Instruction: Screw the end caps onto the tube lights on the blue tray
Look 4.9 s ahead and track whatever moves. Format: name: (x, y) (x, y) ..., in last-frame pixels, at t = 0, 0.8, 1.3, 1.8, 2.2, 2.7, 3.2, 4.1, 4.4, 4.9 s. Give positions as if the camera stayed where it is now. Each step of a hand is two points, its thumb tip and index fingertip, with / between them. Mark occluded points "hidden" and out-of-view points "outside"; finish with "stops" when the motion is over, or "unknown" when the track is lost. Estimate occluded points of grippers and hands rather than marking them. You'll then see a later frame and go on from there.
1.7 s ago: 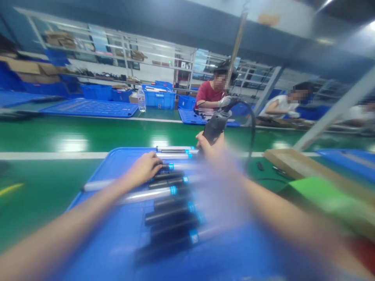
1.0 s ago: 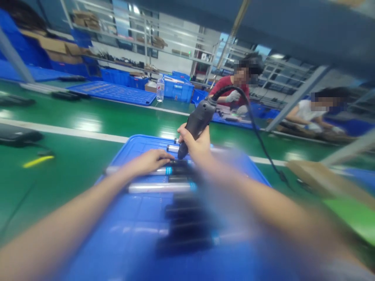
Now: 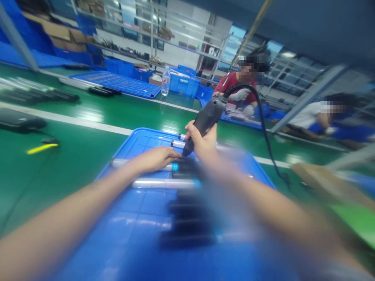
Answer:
black corded electric screwdriver: (206, 121) (203, 118) (246, 120) (248, 121) (246, 119) (226, 118) (224, 122) (222, 118) (231, 111) (271, 123)
small black jig: (178, 159) (172, 154) hidden hidden hidden hidden (183, 153) (183, 153) (184, 149) hidden
tube light with black handle: hidden hidden (212, 149) (211, 154) (182, 153) (178, 155) (178, 155) (178, 155) (178, 155) (180, 152)
left hand: (178, 159)/(183, 161) (177, 157)/(177, 159) (181, 146)/(183, 145) (173, 149)/(176, 145) (166, 147)/(164, 144) (185, 154)/(186, 154) (184, 156)/(193, 155) (187, 156)/(192, 153) (194, 152)/(193, 151) (194, 144)/(191, 147)
right hand: (188, 125)/(195, 123) (185, 120)/(190, 120) (230, 120)/(236, 119) (231, 123)/(239, 121) (227, 122)/(234, 120) (209, 121)/(213, 121) (208, 123)/(212, 123) (206, 118)/(209, 119) (213, 113)/(217, 113) (248, 125)/(254, 125)

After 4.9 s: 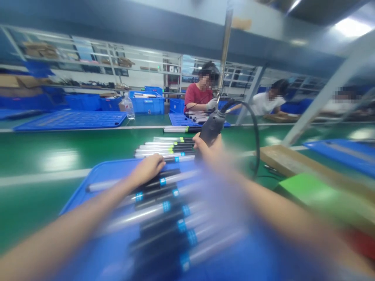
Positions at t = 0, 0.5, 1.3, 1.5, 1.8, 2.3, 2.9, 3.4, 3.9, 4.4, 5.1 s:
black corded electric screwdriver: (211, 131) (211, 133) (159, 137) (159, 138) (157, 137) (156, 135) (158, 131) (199, 125) (185, 129) (180, 131) (182, 131)
tube light with black handle: (183, 155) (183, 155) hidden hidden hidden hidden hidden (181, 156) (160, 166) stops
left hand: (164, 164)/(163, 166) (151, 169)/(153, 165) (148, 177)/(157, 171) (147, 178)/(158, 171) (146, 178)/(157, 171) (147, 177)/(158, 173) (148, 168)/(149, 170) (160, 158)/(163, 155) (132, 173)/(140, 167) stops
right hand: (193, 138)/(200, 135) (194, 139)/(201, 137) (145, 144)/(153, 139) (146, 145)/(153, 140) (144, 144)/(154, 138) (143, 144)/(153, 138) (142, 141)/(151, 134) (186, 132)/(192, 129) (173, 135)/(180, 131) (169, 137)/(175, 133) (171, 137)/(178, 134)

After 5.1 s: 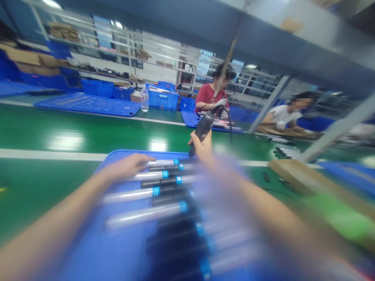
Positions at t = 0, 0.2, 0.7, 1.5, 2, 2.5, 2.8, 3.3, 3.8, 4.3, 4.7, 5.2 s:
black corded electric screwdriver: (203, 130) (202, 129) (211, 123) (272, 150) (263, 148) (259, 152) (257, 152) (259, 153) (260, 155) (263, 157) (269, 162) (257, 162)
tube light with black handle: (179, 180) (179, 180) (179, 180) (179, 180) (179, 180) (182, 175) (180, 165) hidden hidden hidden hidden hidden
tube light with black handle: (156, 191) (156, 191) (156, 191) (156, 191) (156, 191) (156, 181) (157, 166) (159, 150) hidden hidden hidden hidden
tube light with black handle: (165, 174) (165, 174) (165, 174) (165, 174) (165, 174) (161, 161) (162, 153) hidden hidden hidden hidden hidden
tube light with black handle: (181, 167) (181, 167) (181, 167) (181, 167) (181, 167) (176, 168) (174, 160) hidden hidden hidden hidden hidden
tube light with black handle: (176, 162) (176, 163) (176, 162) (189, 172) (189, 172) (192, 163) (188, 155) (199, 142) (207, 136) (218, 133) stops
tube light with black handle: (183, 206) (183, 206) (183, 206) (183, 206) (183, 206) (180, 190) (177, 176) (175, 158) hidden hidden hidden hidden
row of black-handled tube lights: (205, 241) (205, 241) (205, 241) (205, 241) (200, 223) (195, 211) (189, 196) (183, 174) (181, 154) (186, 146) (209, 150) (209, 150)
left hand: (146, 166)/(154, 161) (146, 166)/(155, 161) (160, 166)/(163, 158) (130, 250)/(129, 237) (171, 236)/(177, 224) (158, 226)/(170, 213) (156, 210)/(166, 199) (156, 179)/(163, 175) (161, 159)/(164, 159) (167, 144)/(165, 143) (172, 174)/(173, 174) (154, 216)/(162, 213)
right hand: (191, 134)/(198, 132) (190, 134)/(197, 132) (197, 127)/(200, 126) (249, 160)/(256, 153) (244, 159)/(247, 153) (240, 165)/(241, 159) (238, 168)/(238, 161) (235, 173)/(237, 164) (237, 173)/(237, 166) (237, 174)/(237, 167) (241, 173)/(243, 167) (236, 175)/(238, 169)

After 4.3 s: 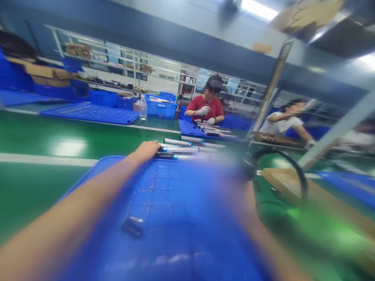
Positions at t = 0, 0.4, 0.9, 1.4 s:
black corded electric screwdriver: (243, 165) (247, 170) (236, 170) (234, 171)
small black jig: (133, 226) (133, 226) (138, 221) (149, 179)
row of black-handled tube lights: (177, 153) (192, 158) stops
left hand: (160, 152)/(158, 150) (161, 181)/(162, 181) (135, 224)/(145, 221) (146, 181)/(151, 179)

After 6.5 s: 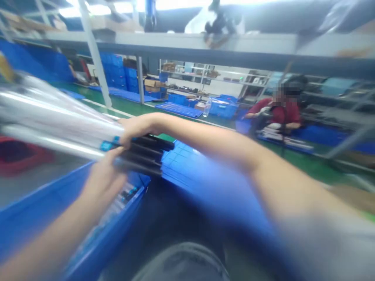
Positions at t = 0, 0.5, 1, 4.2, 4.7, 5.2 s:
bundle of tube lights: (108, 140) (201, 152) (197, 159) (174, 149) stops
bundle of tube lights: hidden hidden hidden (129, 202) (128, 201) (119, 201)
left hand: (125, 148)/(126, 142) (213, 152)/(212, 155) (194, 175)/(192, 153) (129, 194)/(131, 194) (126, 196)/(131, 195) (119, 196)/(123, 197)

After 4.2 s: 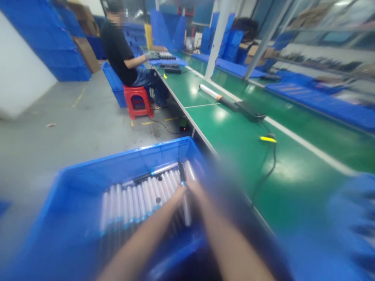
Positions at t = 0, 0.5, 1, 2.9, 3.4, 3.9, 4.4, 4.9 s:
bundle of tube lights: (360, 215) (360, 215) (360, 215) (360, 215) (360, 215) outside hidden hidden
bundle of tube lights: (186, 187) (186, 188) (180, 185) outside outside outside outside outside

